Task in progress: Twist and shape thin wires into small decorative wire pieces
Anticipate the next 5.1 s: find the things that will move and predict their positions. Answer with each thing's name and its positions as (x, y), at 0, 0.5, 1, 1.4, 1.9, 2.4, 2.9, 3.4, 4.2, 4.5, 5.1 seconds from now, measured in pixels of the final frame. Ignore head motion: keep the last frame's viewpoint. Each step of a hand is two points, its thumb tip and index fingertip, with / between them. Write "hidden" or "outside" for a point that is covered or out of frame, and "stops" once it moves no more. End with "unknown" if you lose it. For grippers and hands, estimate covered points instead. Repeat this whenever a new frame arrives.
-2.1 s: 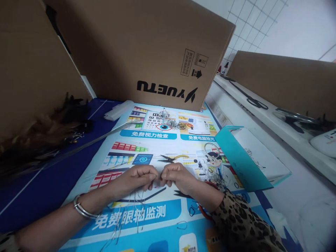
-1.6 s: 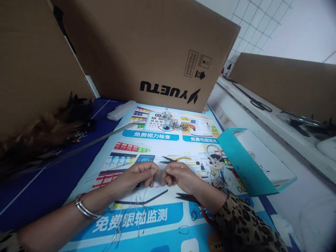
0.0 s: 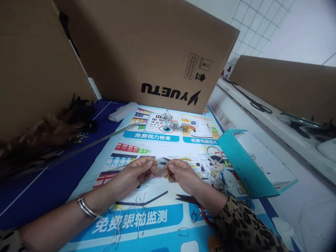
yellow-handled needle-nose pliers: (170, 160) (170, 160) (174, 162) (174, 162) (177, 164) (188, 157) (191, 156) (179, 163) (173, 171) (172, 173) (169, 177)
thin silver wire piece: (161, 162) (161, 162) (158, 158) (158, 158) (157, 158) (157, 158) (157, 159) (159, 160) (158, 162) (159, 164) (158, 169)
left hand: (154, 161)/(157, 164) (155, 164)/(155, 166) (151, 159)/(152, 166) (150, 157)/(149, 166) (149, 157)/(147, 165) (150, 157)/(148, 165) (150, 158)/(147, 166) (152, 163)/(153, 167) (152, 164)/(156, 163) (153, 168)/(160, 167) (155, 168)/(158, 172)
right hand: (171, 165)/(166, 168) (170, 163)/(166, 167) (175, 164)/(174, 156) (178, 166)/(176, 161) (179, 167)/(179, 165) (187, 156)/(185, 153) (187, 160)/(184, 156) (176, 163)/(176, 173) (169, 172)/(176, 181) (168, 176)/(176, 182) (166, 179)/(174, 186)

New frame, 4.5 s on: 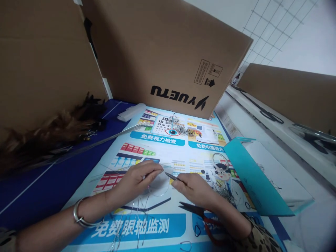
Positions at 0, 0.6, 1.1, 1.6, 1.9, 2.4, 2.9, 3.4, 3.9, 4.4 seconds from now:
yellow-handled needle-nose pliers: (177, 180) (175, 184) (176, 195) (178, 180) (177, 176) (174, 177) (175, 178) (176, 177) (167, 193) (174, 187)
thin silver wire piece: (164, 169) (163, 174) (161, 177) (161, 170) (160, 170) (161, 173) (162, 174) (162, 172) (161, 169) (166, 173)
left hand: (159, 173)/(166, 172) (161, 173)/(163, 178) (159, 175)/(161, 179) (155, 171)/(157, 177) (154, 169)/(155, 175) (156, 172)/(157, 176) (157, 174)/(158, 178) (157, 171)/(158, 177) (155, 169)/(156, 174) (159, 178)/(161, 183)
right hand: (173, 183)/(180, 190) (171, 187)/(179, 194) (172, 189)/(174, 210) (172, 182)/(179, 185) (173, 181)/(183, 178) (172, 182)/(181, 176) (173, 182)/(181, 174) (174, 180)/(183, 178) (169, 181)/(160, 210) (176, 174)/(167, 195)

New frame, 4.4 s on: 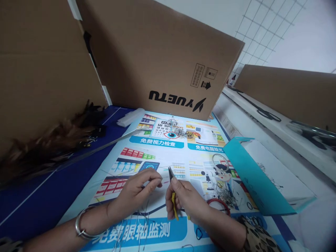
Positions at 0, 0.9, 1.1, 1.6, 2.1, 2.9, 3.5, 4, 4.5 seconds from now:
yellow-handled needle-nose pliers: (173, 189) (173, 188) (173, 188) (173, 189) (171, 190) (171, 190) (171, 195) (170, 190) (174, 186)
left hand: (158, 180)/(161, 185) (157, 179)/(161, 182) (160, 179)/(163, 183) (159, 180)/(164, 183) (158, 181)/(163, 182) (155, 183)/(162, 183) (151, 180)/(161, 177) (151, 180)/(161, 177) (154, 181)/(161, 179)
right hand: (175, 176)/(167, 197) (172, 179)/(167, 201) (172, 180)/(169, 203) (172, 182)/(171, 206) (172, 182)/(168, 211) (170, 184)/(171, 210) (170, 184)/(168, 215) (171, 184)/(171, 207) (169, 187)/(177, 198)

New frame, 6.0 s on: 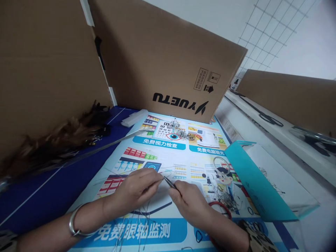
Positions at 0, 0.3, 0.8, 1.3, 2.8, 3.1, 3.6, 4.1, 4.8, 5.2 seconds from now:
left hand: (156, 182)/(162, 182) (158, 181)/(162, 183) (159, 181)/(161, 187) (162, 181)/(158, 188) (159, 180)/(161, 184) (159, 182)/(162, 181) (157, 184)/(161, 184) (158, 180)/(162, 179) (159, 179)/(165, 180) (160, 179)/(166, 179)
right hand: (170, 189)/(176, 196) (170, 189)/(175, 195) (169, 189)/(176, 191) (169, 191)/(177, 188) (170, 188)/(176, 190) (170, 188)/(176, 191) (170, 189)/(176, 191) (169, 189)/(176, 195) (173, 185)/(179, 195) (173, 184)/(177, 197)

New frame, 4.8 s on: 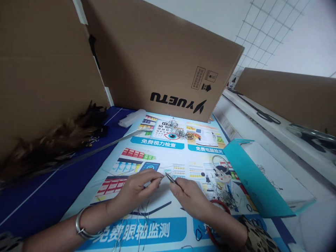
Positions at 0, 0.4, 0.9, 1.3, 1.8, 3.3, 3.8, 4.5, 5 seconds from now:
yellow-handled needle-nose pliers: (175, 183) (174, 182) (174, 182) (174, 181) (174, 182) (173, 181) (179, 177) (178, 178) (176, 180)
right hand: (171, 184)/(178, 194) (172, 183)/(176, 196) (171, 183)/(177, 194) (172, 182)/(176, 194) (171, 184)/(176, 194) (171, 183)/(174, 197) (175, 181)/(183, 180) (174, 183)/(184, 180) (172, 185)/(182, 183)

